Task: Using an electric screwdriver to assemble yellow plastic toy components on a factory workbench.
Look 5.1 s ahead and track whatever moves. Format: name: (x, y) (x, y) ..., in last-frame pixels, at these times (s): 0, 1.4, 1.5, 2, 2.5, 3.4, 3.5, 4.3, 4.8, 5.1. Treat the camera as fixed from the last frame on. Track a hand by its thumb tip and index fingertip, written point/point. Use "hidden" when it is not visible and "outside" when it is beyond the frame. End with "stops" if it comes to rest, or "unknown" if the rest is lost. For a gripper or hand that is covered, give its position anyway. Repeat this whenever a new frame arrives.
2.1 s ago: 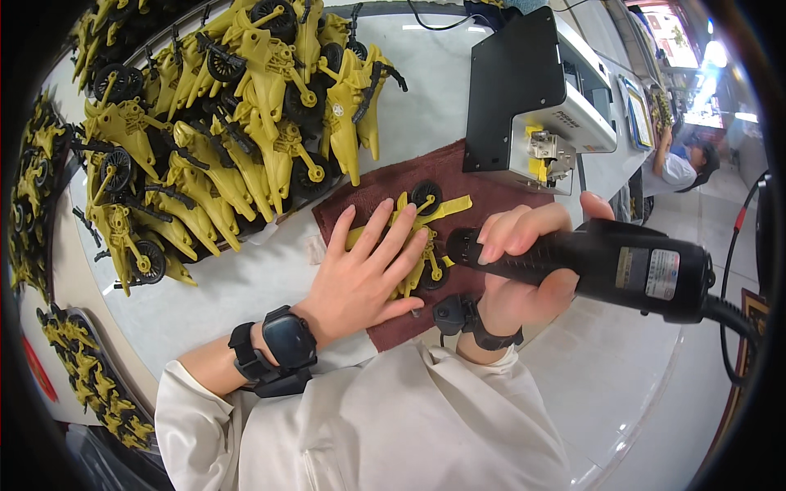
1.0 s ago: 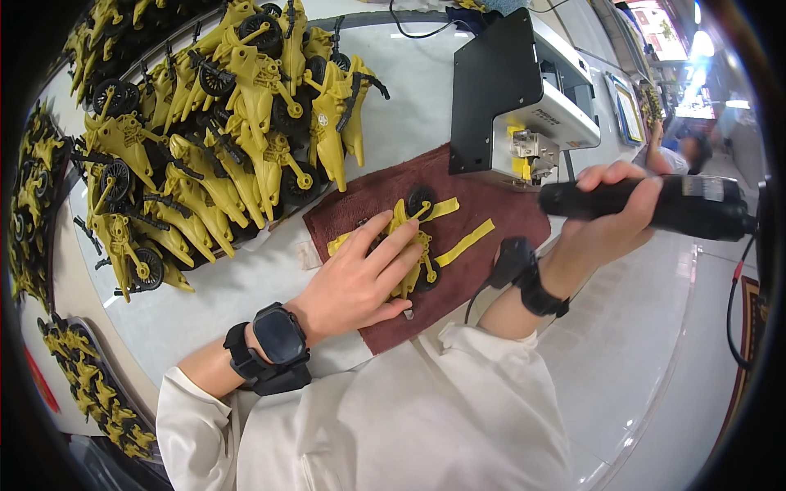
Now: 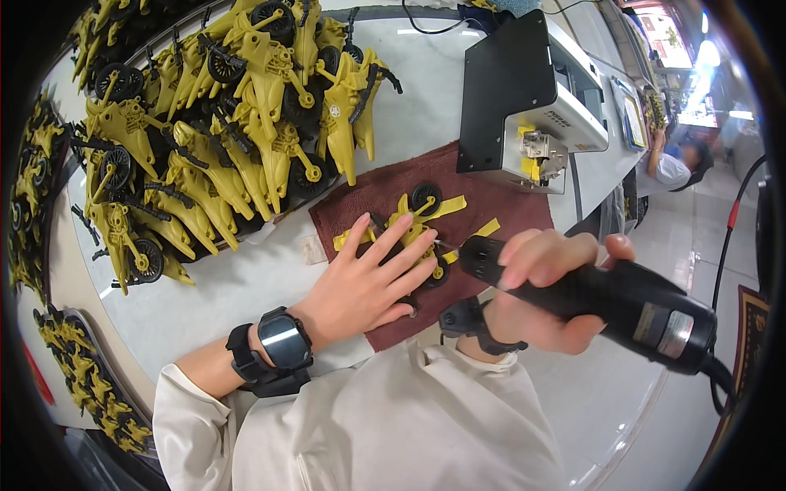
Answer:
black electric screwdriver: (596, 295) (657, 213) (655, 205) (591, 239) (591, 209) (610, 315) (601, 327) (564, 323) (663, 214) (617, 289)
right hand: (601, 344)/(626, 226) (688, 212)/(680, 180) (674, 193)/(667, 166) (591, 258)/(595, 161) (551, 212)/(552, 149) (602, 351)/(629, 250) (584, 373)/(621, 266) (509, 344)/(559, 281) (677, 192)/(677, 169) (626, 315)/(634, 233)

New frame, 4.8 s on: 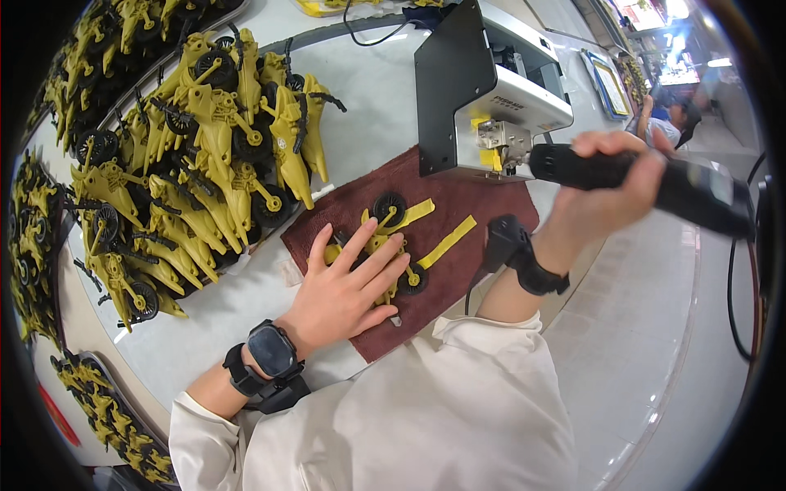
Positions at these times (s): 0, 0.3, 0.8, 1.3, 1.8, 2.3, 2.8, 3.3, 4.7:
black electric screwdriver: (645, 180) (596, 273) (518, 362) (491, 356) (522, 274) (537, 220) (577, 287) (576, 279) (555, 290)
yellow toy motorcycle: (382, 249) (379, 247) (381, 250) (378, 244) (375, 262) (165, 457) hidden hidden hidden
yellow toy motorcycle: (108, 188) (108, 188) (108, 188) (108, 188) (108, 188) (108, 188) (102, 178) (96, 168) (386, 255)
left hand: (388, 310)/(404, 260) (391, 306)/(404, 257) (387, 309)/(408, 258) (383, 301)/(403, 249) (391, 313)/(391, 259) (194, 471)/(167, 472) (144, 195)/(118, 137) (84, 203)/(68, 131) (400, 322)/(413, 268)
right hand: (654, 153)/(654, 128) (609, 302)/(611, 207) (480, 407)/(520, 315) (430, 396)/(463, 315) (643, 270)/(609, 220) (587, 216)/(555, 167) (610, 289)/(595, 241) (609, 284)/(594, 238) (557, 343)/(573, 218)

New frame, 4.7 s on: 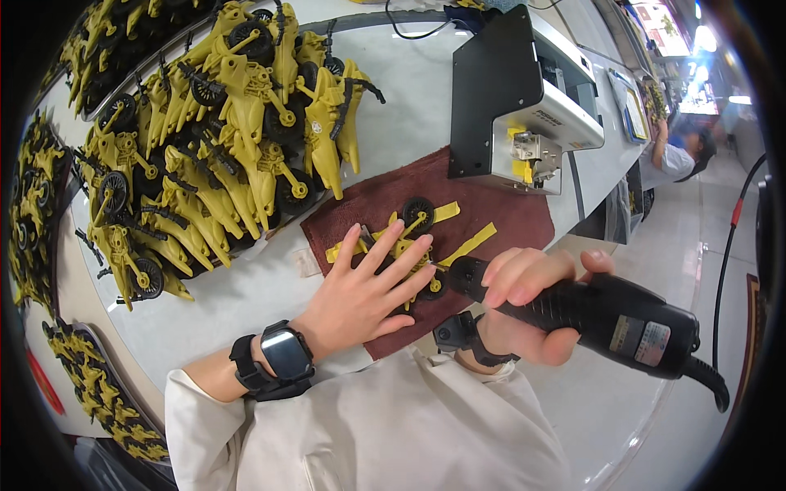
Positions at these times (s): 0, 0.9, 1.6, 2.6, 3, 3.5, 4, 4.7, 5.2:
black electric screwdriver: (577, 311) (574, 269) (656, 280) (558, 313) (530, 300) (671, 238) (602, 283) (568, 217) (654, 288)
left hand: (410, 323)/(430, 271) (413, 319)/(435, 268) (416, 316)/(432, 265) (414, 318)/(414, 281) (409, 317)/(421, 276) (411, 316)/(433, 262) stops
right hand: (574, 361)/(601, 244) (578, 307)/(573, 214) (688, 332)/(703, 237) (526, 377)/(582, 238) (479, 356)/(490, 234) (705, 248)/(699, 189) (609, 337)/(619, 212) (565, 242)/(547, 147) (693, 339)/(708, 237)

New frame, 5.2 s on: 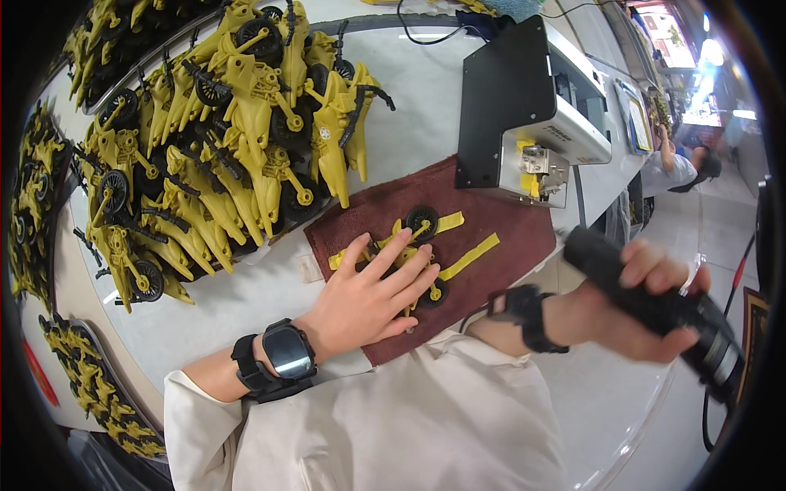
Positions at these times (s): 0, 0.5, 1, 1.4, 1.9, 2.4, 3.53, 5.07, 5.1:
black electric screwdriver: (655, 309) (629, 319) (666, 209) (601, 346) (568, 362) (555, 354) (533, 406) (565, 231) (565, 227)
left hand: (411, 323)/(435, 271) (413, 322)/(437, 270) (413, 324)/(435, 272) (409, 320)/(435, 268) (408, 322)/(438, 271) (409, 317)/(435, 268) (410, 318)/(439, 268) (418, 319)/(425, 275) (416, 326)/(422, 283)
right hand: (689, 360)/(709, 263) (639, 353)/(653, 265) (668, 185)/(683, 166) (593, 395)/(628, 291) (549, 404)/(593, 308) (525, 384)/(559, 301) (500, 445)/(546, 365) (590, 235)/(582, 182) (590, 231)/(581, 181)

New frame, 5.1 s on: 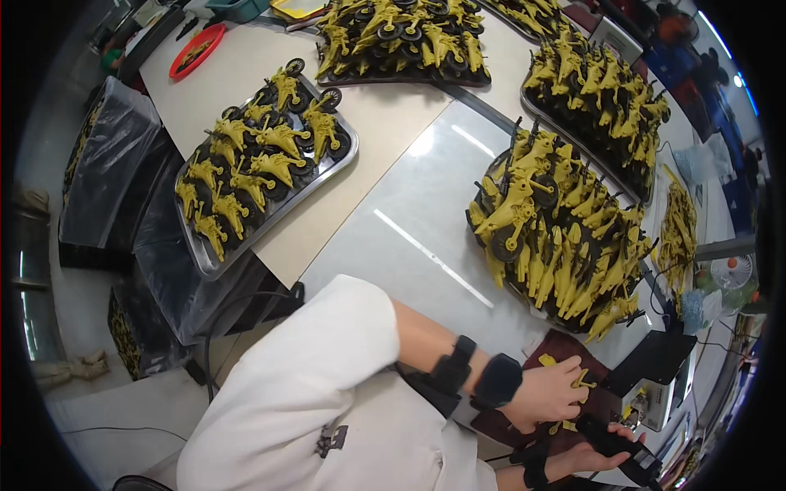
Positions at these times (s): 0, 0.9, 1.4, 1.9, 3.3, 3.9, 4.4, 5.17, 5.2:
black electric screwdriver: (618, 447) (627, 445) (624, 454) outside (626, 490) (625, 477) (597, 466) (589, 466) (587, 471)
yellow toy motorcycle: hidden hidden hidden (625, 265) (556, 392) (548, 399) (566, 393) stops
left hand: (529, 425)/(564, 406) (278, 84)/(281, 54) (613, 288)/(662, 252) (603, 268)/(650, 244) (520, 419)/(566, 396) (510, 419)/(547, 413) (532, 424)/(557, 406) (531, 413)/(544, 407) (531, 413)/(545, 407)

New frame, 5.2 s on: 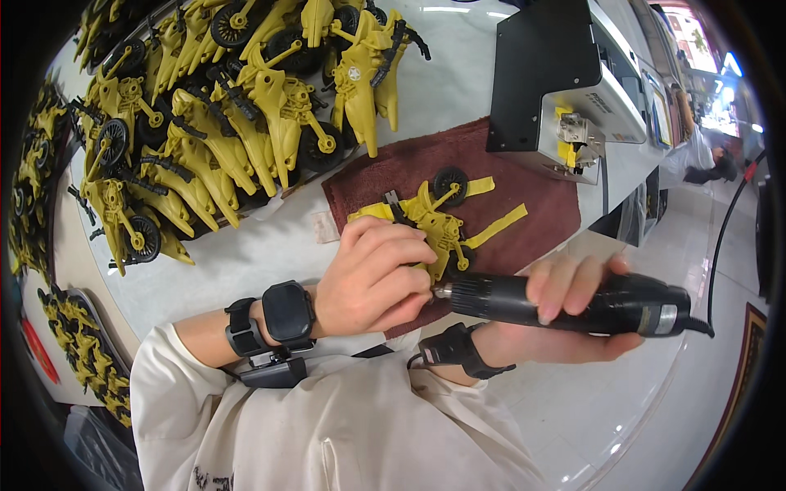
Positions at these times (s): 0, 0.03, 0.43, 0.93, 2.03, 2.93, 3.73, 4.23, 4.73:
black electric screwdriver: (567, 302) (573, 307) (576, 343) (579, 344) (589, 341) (589, 307) (621, 241) (706, 243) (657, 284)
left hand: (420, 290)/(419, 282) (419, 290)/(419, 282) (423, 285)/(415, 276) (428, 295)/(425, 277) (427, 294)/(437, 275) (422, 307)/(450, 265) (425, 296)/(458, 244) stops
right hand: (640, 349)/(632, 260) (641, 356)/(637, 265) (626, 405)/(641, 321) (630, 401)/(646, 315) (635, 408)/(654, 319) (569, 415)/(611, 237) (636, 240)/(647, 212) (725, 232)/(734, 219) (661, 290)/(688, 225)

